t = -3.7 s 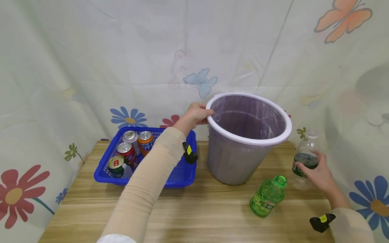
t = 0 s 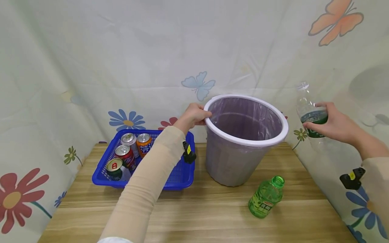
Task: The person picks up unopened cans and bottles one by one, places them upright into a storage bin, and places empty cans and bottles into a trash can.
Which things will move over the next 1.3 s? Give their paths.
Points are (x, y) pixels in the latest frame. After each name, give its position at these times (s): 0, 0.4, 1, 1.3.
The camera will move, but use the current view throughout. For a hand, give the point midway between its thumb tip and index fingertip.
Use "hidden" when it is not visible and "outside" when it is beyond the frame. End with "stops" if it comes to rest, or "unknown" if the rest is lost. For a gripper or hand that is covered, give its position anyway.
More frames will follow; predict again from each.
clear bottle with dark green label: (315, 122) (314, 116) (308, 109) hidden
right hand: (310, 114) (310, 108) (302, 101) unknown

